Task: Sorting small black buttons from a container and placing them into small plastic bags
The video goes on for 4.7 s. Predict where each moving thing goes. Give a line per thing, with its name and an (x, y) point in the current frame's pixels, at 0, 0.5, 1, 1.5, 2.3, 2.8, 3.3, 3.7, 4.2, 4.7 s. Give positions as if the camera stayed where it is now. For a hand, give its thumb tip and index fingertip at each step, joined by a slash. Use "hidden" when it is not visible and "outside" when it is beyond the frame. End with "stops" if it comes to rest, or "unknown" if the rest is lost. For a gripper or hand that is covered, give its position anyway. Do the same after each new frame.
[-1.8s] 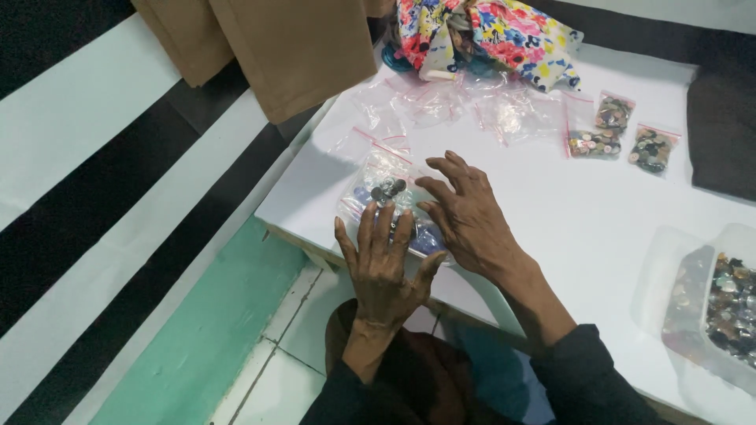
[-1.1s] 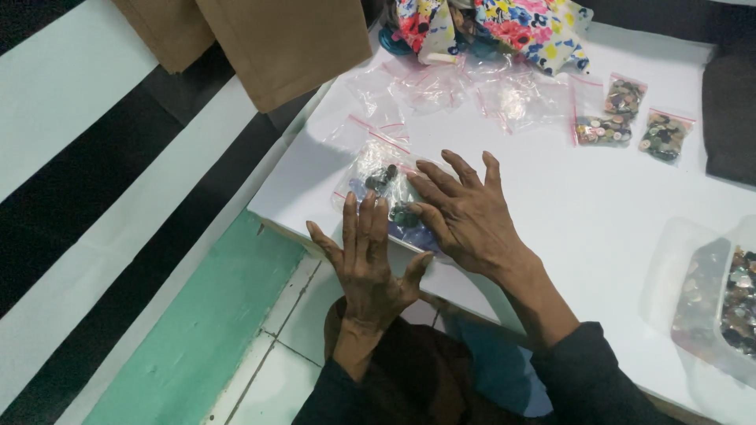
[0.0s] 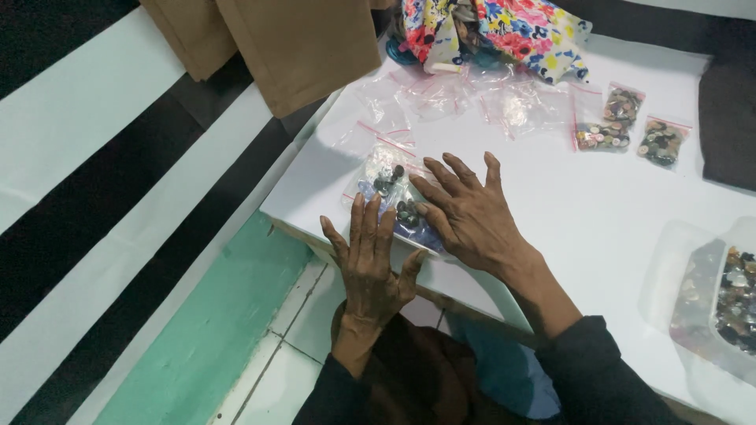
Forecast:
small zip bag of metal buttons: (387, 176) (387, 176) (387, 176) (387, 176) (392, 154) (363, 183) (362, 190) (364, 193) hidden hidden
left hand: (428, 253)/(392, 210) (421, 249)/(388, 206) (380, 207)/(348, 186) (372, 191)/(345, 171) (386, 155)/(355, 122) (367, 158)/(370, 161) (360, 164)/(353, 145) (386, 189)/(386, 168) (376, 183)/(378, 164) (370, 185)/(377, 165)
right hand: (420, 207)/(411, 181) (415, 212)/(414, 179) (413, 212)/(414, 183) (411, 216)/(414, 186) (403, 145)/(395, 137) (409, 172)/(411, 152) (413, 209)/(409, 184) (407, 222)/(401, 194) (425, 213)/(417, 187) (444, 209)/(431, 185)

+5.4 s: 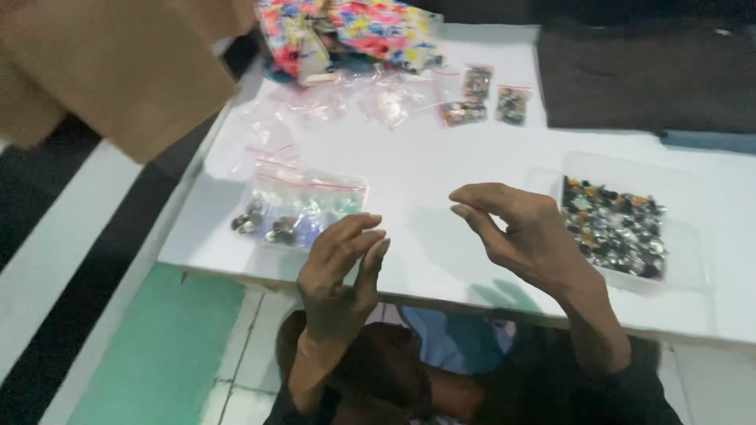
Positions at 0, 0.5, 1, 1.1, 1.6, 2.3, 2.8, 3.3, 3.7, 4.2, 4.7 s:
left hand: (390, 243)/(387, 235) (561, 244)/(564, 238) (579, 225)/(596, 217) (578, 224)/(591, 216) (594, 208)/(607, 201) (582, 213)/(609, 186) (576, 218)/(605, 197) (584, 219)/(599, 215) (591, 217)/(595, 208) (599, 209)/(608, 201) (602, 204)/(611, 196)
right hand: (461, 209)/(448, 200) (644, 215)/(629, 204) (624, 238)/(622, 221) (632, 235)/(616, 216) (655, 188)/(650, 166) (645, 196)/(632, 186) (630, 228)/(621, 217) (624, 224)/(618, 212) (640, 218)/(625, 201) (626, 227)/(622, 221) (635, 205)/(621, 187)

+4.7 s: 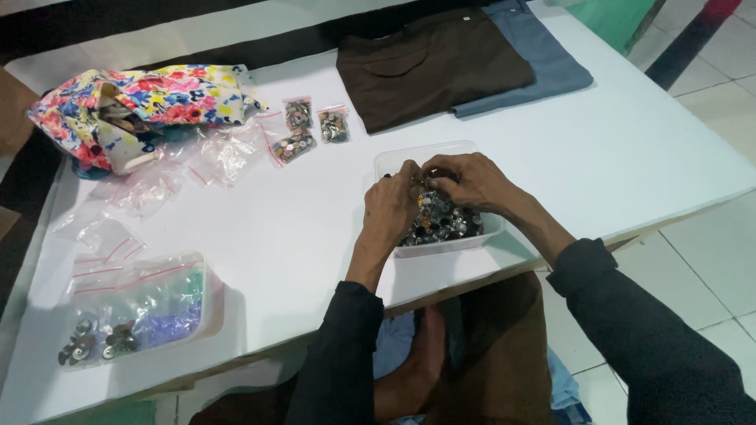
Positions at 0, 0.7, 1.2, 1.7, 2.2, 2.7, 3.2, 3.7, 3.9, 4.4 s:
left hand: (413, 190)/(416, 182) (410, 183)/(415, 177) (405, 188)/(411, 178) (415, 188)/(418, 178) (412, 184)/(417, 178) (413, 183)/(418, 177) (418, 186)/(421, 179) (428, 195)/(428, 185) (426, 191)/(427, 180) (420, 176)/(421, 168)
right hand: (433, 182)/(420, 172) (437, 179)/(425, 169) (447, 195)/(441, 182) (452, 199)/(442, 192) (444, 204)/(429, 195) (459, 216)/(447, 208) (445, 182)/(436, 181) (439, 188)/(425, 180) (436, 183)/(424, 176) (438, 173)/(431, 166)

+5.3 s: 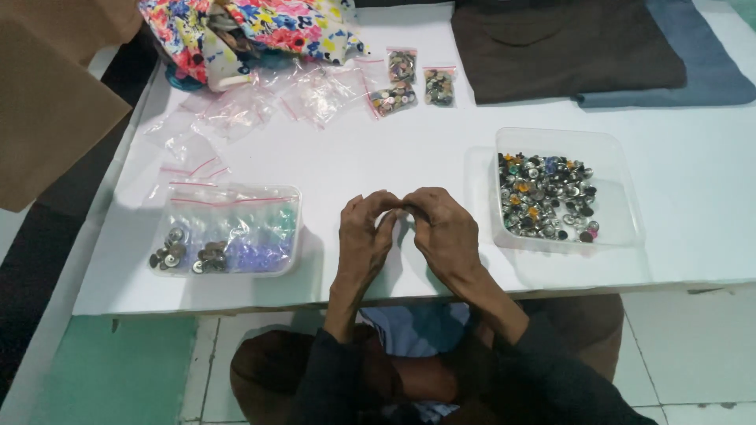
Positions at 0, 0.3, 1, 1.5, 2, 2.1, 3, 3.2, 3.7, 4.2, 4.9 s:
small black button: (440, 200) (408, 209) stops
small black button: (447, 200) (413, 210) stops
left hand: (400, 211)/(402, 204) (407, 212)/(407, 205) (409, 220)/(401, 193) (525, 203)/(528, 193) (546, 187)/(558, 171) (553, 194)/(567, 168) (559, 183)/(555, 179) (555, 179)/(561, 170) (558, 185)/(565, 175) (563, 170)/(570, 164) (562, 166)/(567, 162)
right hand: (415, 205)/(405, 205) (419, 210)/(414, 205) (424, 208)/(431, 183) (604, 194)/(579, 180) (579, 173)/(567, 171) (589, 177)/(566, 163) (571, 202)/(562, 196) (578, 192)/(567, 185) (578, 191)/(570, 173) (592, 179)/(588, 162) (589, 172)/(585, 161)

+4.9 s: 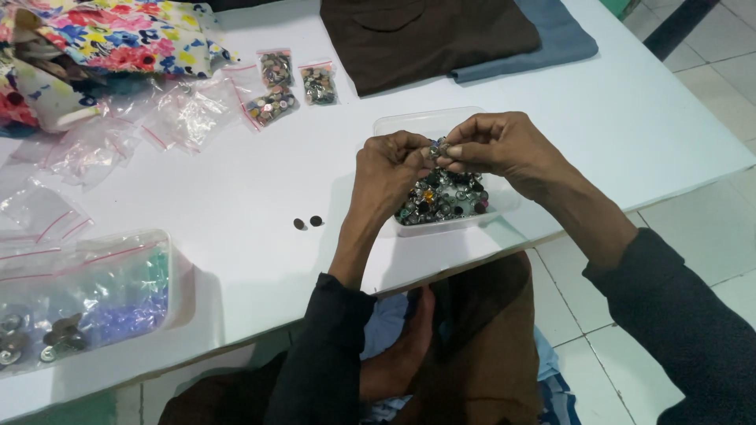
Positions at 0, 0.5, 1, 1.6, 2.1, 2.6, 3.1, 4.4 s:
small black button: hidden hidden hidden (400, 180) (293, 238) (289, 234) (297, 228) (301, 231)
small black button: hidden hidden hidden (419, 170) (309, 232) stops
left hand: (428, 152)/(434, 147) (408, 185)/(415, 181) (408, 172)/(416, 160) (396, 184)/(394, 177) (294, 243)/(291, 237) (295, 240)/(275, 224) (294, 235)/(287, 213) (425, 178)/(430, 160)
right hand: (449, 156)/(445, 144) (445, 174)/(434, 165) (440, 173)/(429, 167) (420, 176)/(416, 150) (316, 235)/(302, 233) (306, 234)/(300, 217) (310, 228)/(308, 207) (455, 174)/(442, 170)

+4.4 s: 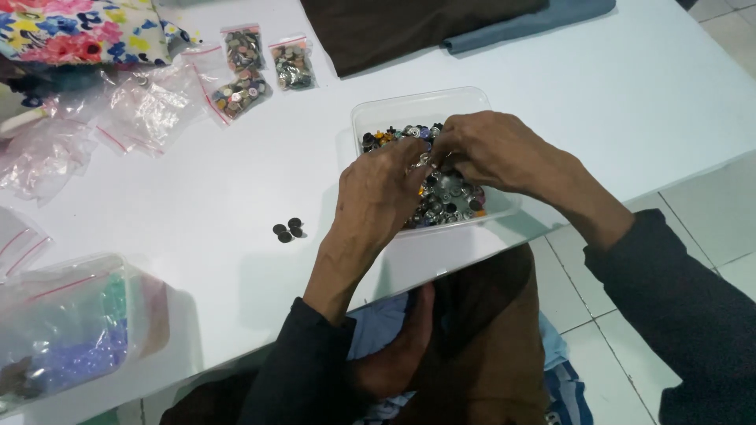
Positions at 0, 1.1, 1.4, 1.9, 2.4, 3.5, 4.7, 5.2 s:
small black button: hidden hidden hidden (410, 177) (284, 253) stops
small black button: hidden (442, 155) (441, 145) (414, 179) (286, 255) hidden (306, 244) (306, 244)
left hand: (421, 171)/(427, 150) (421, 160)/(428, 149) (418, 162)/(426, 146) (395, 181)/(399, 181) (278, 264)/(274, 259) (295, 251)/(275, 238) (425, 174)/(435, 167) (416, 165)/(434, 150)
right hand: (456, 163)/(442, 160) (446, 153)/(442, 149) (448, 153)/(441, 133) (422, 188)/(415, 165) (302, 254)/(286, 254) (405, 229)/(397, 223) (444, 161)/(428, 168) (463, 162)/(455, 157)

